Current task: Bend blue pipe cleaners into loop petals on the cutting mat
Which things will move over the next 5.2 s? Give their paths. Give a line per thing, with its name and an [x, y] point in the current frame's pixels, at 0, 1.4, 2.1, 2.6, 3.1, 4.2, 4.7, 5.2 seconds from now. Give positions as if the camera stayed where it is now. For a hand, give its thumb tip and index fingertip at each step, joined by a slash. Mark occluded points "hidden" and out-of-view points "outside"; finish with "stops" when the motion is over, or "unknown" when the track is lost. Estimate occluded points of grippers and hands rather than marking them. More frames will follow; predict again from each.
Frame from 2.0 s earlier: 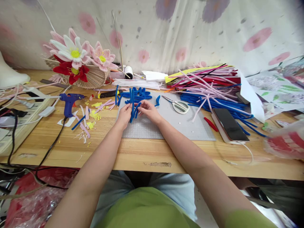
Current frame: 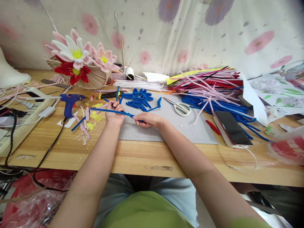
blue pipe cleaner bundle: [119, 113] hidden [117, 113] [116, 115] [123, 106] [126, 106] [141, 105] [144, 104]
right hand: [132, 117]/[137, 123] [134, 115]/[138, 121] [125, 118]/[128, 122] [125, 123]/[127, 126] [132, 115]/[133, 121] [134, 114]/[136, 118] [137, 106]/[141, 108] [140, 103]/[140, 106]

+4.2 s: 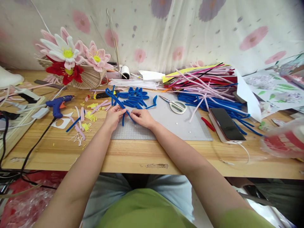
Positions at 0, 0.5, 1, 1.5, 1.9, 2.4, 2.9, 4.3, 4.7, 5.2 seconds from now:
blue pipe cleaner bundle: [121, 106] [136, 104] [139, 103] [144, 101] [141, 103] [139, 102] [125, 98] [128, 102] [134, 106] [138, 109]
left hand: [128, 110]/[125, 107] [135, 110]/[133, 111] [136, 108]/[136, 115] [141, 109]/[140, 115] [139, 109]/[139, 111] [137, 109]/[137, 112] [124, 106]/[124, 107] [135, 108]/[130, 109] unknown
right hand: [130, 113]/[132, 118] [132, 106]/[136, 107] [135, 102]/[135, 105] [139, 101]/[140, 103] [137, 102]/[137, 103] [140, 96]/[140, 100] [141, 107]/[141, 107] [140, 109]/[144, 108] [144, 107]/[146, 107] [145, 107]/[147, 105]

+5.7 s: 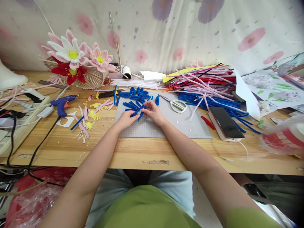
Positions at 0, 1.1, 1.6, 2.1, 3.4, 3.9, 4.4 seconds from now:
blue pipe cleaner bundle: [140, 110] [145, 106] [143, 108] [150, 107] [145, 105] [153, 104] [146, 106]
left hand: [141, 115]/[139, 118] [136, 110]/[138, 109] [137, 109]/[139, 110] [140, 115]/[144, 111] [139, 109]/[140, 112] [137, 108]/[140, 111] [136, 108]/[137, 105]
right hand: [141, 110]/[144, 105] [154, 106]/[152, 103] [150, 109]/[146, 106] [155, 102]/[153, 99] [142, 106]/[143, 110] [155, 97]/[156, 103] [146, 102]/[149, 107]

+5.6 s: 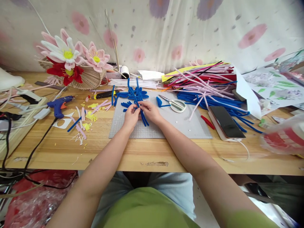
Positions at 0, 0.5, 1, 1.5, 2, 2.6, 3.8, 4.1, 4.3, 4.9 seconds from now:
blue pipe cleaner bundle: [138, 105] [132, 105] [131, 104] [131, 105] [128, 104] [143, 108] [149, 107] [148, 106] [145, 106] [130, 99]
left hand: [140, 108]/[139, 108] [134, 105]/[133, 106] [133, 103]/[131, 105] [135, 102]/[138, 104] [129, 101]/[133, 104] [145, 109]/[145, 113] [147, 115]/[151, 116] [148, 115]/[149, 116] [146, 112]/[147, 114] [134, 104]/[135, 105]
right hand: [140, 106]/[136, 104] [139, 108]/[139, 110] [137, 110]/[138, 111] [136, 110]/[133, 110] [134, 110]/[137, 117] [141, 104]/[141, 110] [149, 99]/[149, 102] [147, 101]/[147, 102] [144, 109]/[144, 104] [147, 106]/[148, 103]

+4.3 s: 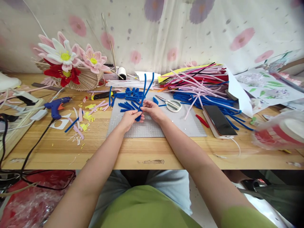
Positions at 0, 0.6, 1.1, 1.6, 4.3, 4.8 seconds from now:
blue pipe cleaner bundle: [142, 106] [127, 100] [125, 99] [143, 107] [131, 103] [137, 107]
left hand: [143, 112]/[143, 114] [131, 105]/[132, 105] [128, 103]/[130, 103] [142, 116]/[143, 118] [130, 104]/[132, 107] [134, 109]/[136, 108]
right hand: [141, 109]/[141, 104] [144, 106]/[144, 104] [142, 108]/[142, 106] [141, 107]/[141, 107] [145, 103]/[146, 104] [144, 105]/[141, 103]

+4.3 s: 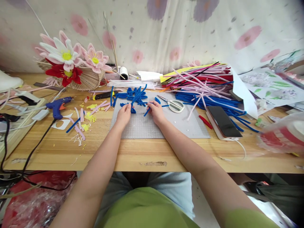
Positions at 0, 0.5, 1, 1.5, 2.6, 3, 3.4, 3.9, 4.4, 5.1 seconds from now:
blue pipe cleaner bundle: [133, 103] [139, 107] [141, 105] [143, 107] [143, 109] [144, 108] [146, 106] [140, 106] [138, 107] [132, 105]
left hand: [132, 105]/[134, 107] [136, 109]/[138, 109] [134, 109]/[136, 109] [138, 111]/[140, 109] [139, 107]/[137, 108] [135, 107]/[135, 106] [143, 112]/[142, 109] [138, 110]/[138, 108] [141, 109]/[138, 109] [134, 105]/[132, 106]
right hand: [147, 103]/[148, 104] [146, 106]/[143, 103] [155, 100]/[154, 99] [145, 106]/[144, 105] [140, 105]/[142, 111] [144, 102]/[146, 110] [142, 103]/[145, 109] [138, 108]/[140, 103] [138, 108]/[140, 106] [136, 111]/[139, 111]

